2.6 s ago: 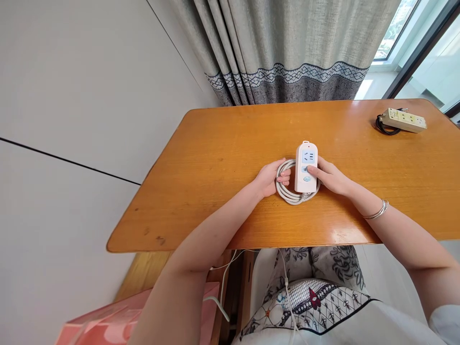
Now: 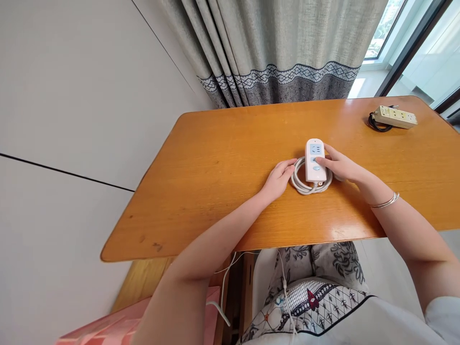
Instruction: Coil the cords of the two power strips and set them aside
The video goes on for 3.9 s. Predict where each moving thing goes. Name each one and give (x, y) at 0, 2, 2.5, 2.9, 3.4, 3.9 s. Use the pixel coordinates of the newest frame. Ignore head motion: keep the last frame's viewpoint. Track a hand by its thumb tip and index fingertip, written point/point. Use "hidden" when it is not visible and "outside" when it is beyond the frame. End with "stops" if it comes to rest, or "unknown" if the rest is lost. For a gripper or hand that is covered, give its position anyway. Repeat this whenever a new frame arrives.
white power strip with blue sockets and white cord: (316, 161) (415, 147) (351, 153) (317, 163) (319, 162) (319, 159)
left hand: (293, 166)/(297, 161) (298, 176)/(301, 175) (307, 185)/(312, 173) (310, 199)/(307, 187) (309, 197)/(302, 192) (309, 196)/(306, 190)
right hand: (314, 159)/(313, 146) (426, 145)/(418, 152) (349, 153)/(359, 160) (330, 161)/(323, 166) (334, 165)/(329, 163) (329, 160)/(332, 151)

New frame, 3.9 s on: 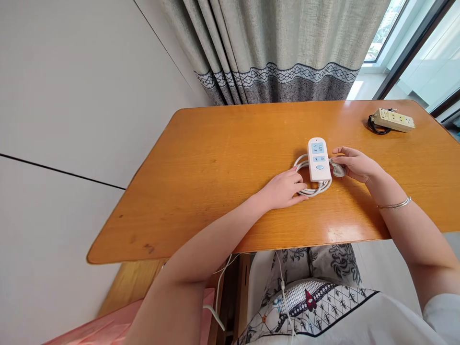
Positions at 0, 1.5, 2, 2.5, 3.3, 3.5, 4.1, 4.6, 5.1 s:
white power strip with blue sockets and white cord: (318, 160) (313, 161) (314, 161) (311, 162) (310, 163) (311, 162) (336, 161) (429, 159) (430, 159)
left hand: (307, 197)/(304, 191) (306, 197)/(309, 187) (308, 197)/(309, 186) (305, 197)/(310, 185) (295, 190)/(303, 187) (291, 189)/(304, 181) (294, 183)/(302, 170) (297, 185)/(301, 181) (297, 185)/(302, 182)
right hand: (328, 161)/(331, 152) (322, 161)/(324, 160) (321, 167)/(323, 164) (319, 171)/(317, 161) (303, 193)/(307, 189) (301, 193)/(307, 190) (329, 186)/(331, 187) (385, 164)/(394, 172) (333, 173)/(332, 166)

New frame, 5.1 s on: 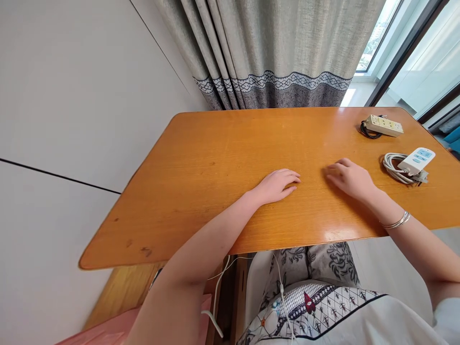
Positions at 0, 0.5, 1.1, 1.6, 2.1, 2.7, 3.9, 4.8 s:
white power strip with blue sockets and white cord: (417, 161) (417, 161) (417, 161) (417, 161) (417, 161) (417, 161) (419, 157) (308, 166)
left hand: (296, 187)/(300, 184) (296, 188)/(300, 183) (297, 188)/(300, 183) (297, 187)/(300, 184) (295, 188)/(300, 184) (295, 188)/(299, 183) (295, 188)/(299, 183) (282, 171)/(286, 168)
right hand: (329, 175)/(328, 169) (301, 178)/(296, 171) (302, 179)/(297, 172) (302, 179)/(297, 172) (302, 179)/(296, 172) (301, 179)/(297, 172) (384, 156)/(435, 148) (313, 178)/(312, 156)

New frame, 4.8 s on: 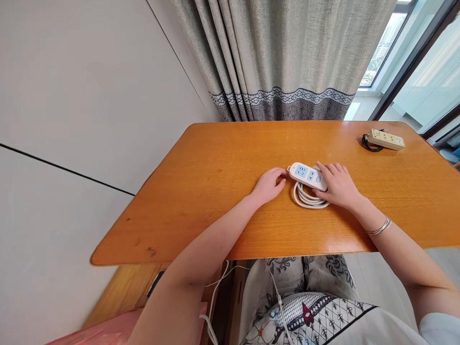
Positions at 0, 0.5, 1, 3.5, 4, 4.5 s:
white power strip with blue sockets and white cord: (308, 176) (355, 147) (403, 152) (441, 176) stops
left hand: (284, 180)/(288, 177) (291, 191)/(295, 189) (260, 153)/(259, 160) (222, 162)/(226, 160) (204, 163)/(168, 154) (223, 146)/(222, 144)

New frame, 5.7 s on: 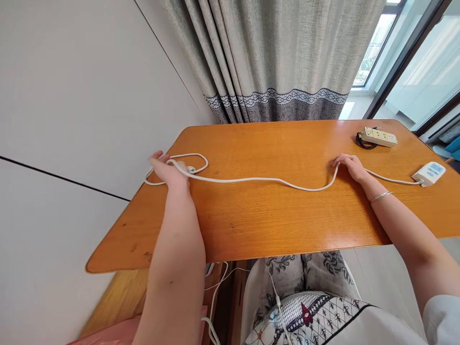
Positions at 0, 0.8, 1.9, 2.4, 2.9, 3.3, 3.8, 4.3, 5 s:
cream power strip with black cord: (379, 137) (376, 136) (394, 107) (431, 147) (422, 156) stops
left hand: (187, 160)/(168, 145) (185, 153)/(187, 144) (243, 129)/(232, 112) (179, 118)/(190, 115) (205, 138)/(219, 146) (249, 151)/(247, 162) (292, 193)/(291, 168) (295, 179)/(286, 145) (283, 150)/(283, 151)
right hand: (337, 161)/(334, 166) (368, 142)/(369, 128) (377, 123)/(391, 94) (413, 151)/(406, 140) unknown

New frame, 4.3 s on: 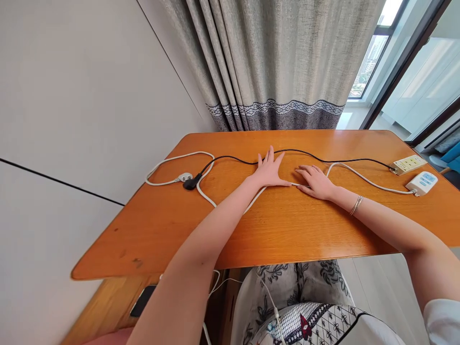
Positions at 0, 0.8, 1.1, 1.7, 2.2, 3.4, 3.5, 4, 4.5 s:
white power strip with blue sockets and white cord: (421, 184) (426, 187) (396, 193) (357, 200) (332, 204) (269, 159) (269, 158) (267, 159) (265, 154)
cream power strip with black cord: (409, 164) (411, 165) (381, 170) (340, 178) (319, 185) (260, 167) (260, 167) (259, 168) (263, 167)
left hand: (291, 187)/(284, 153) (280, 157)/(280, 158) (281, 126)/(276, 133) (324, 177)/(327, 165) (305, 182)/(296, 193) (226, 115)/(230, 125) (226, 114)/(231, 125) (218, 110)/(227, 126) (219, 126)/(218, 135)
right hand: (298, 186)/(295, 171) (297, 163)/(296, 165) (285, 102)/(285, 91) outside unknown

